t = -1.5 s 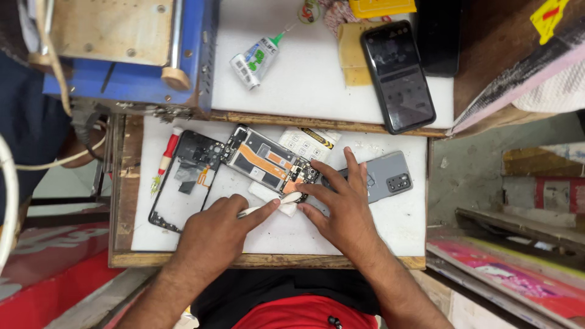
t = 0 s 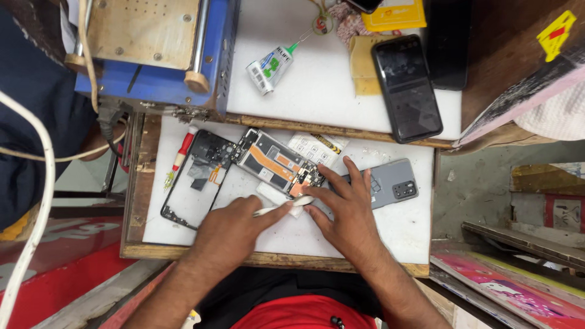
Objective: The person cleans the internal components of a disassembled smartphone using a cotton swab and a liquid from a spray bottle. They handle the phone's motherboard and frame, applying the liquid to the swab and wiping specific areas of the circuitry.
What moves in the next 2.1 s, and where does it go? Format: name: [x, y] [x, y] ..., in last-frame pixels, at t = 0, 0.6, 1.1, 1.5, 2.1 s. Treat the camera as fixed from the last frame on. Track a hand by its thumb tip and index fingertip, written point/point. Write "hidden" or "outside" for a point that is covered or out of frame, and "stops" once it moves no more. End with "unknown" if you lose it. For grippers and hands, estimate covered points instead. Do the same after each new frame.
white cleaning swab tool: [285, 206] [262, 189] [264, 201] [264, 202] [271, 208]
left hand: [252, 224]/[291, 204] [239, 225]/[254, 190] [240, 235]/[265, 198] [237, 234]/[264, 198] [241, 238]/[271, 205]
right hand: [308, 210]/[307, 189] [302, 212]/[297, 190] [301, 212]/[298, 189] [298, 213]/[299, 192] [291, 214]/[301, 191]

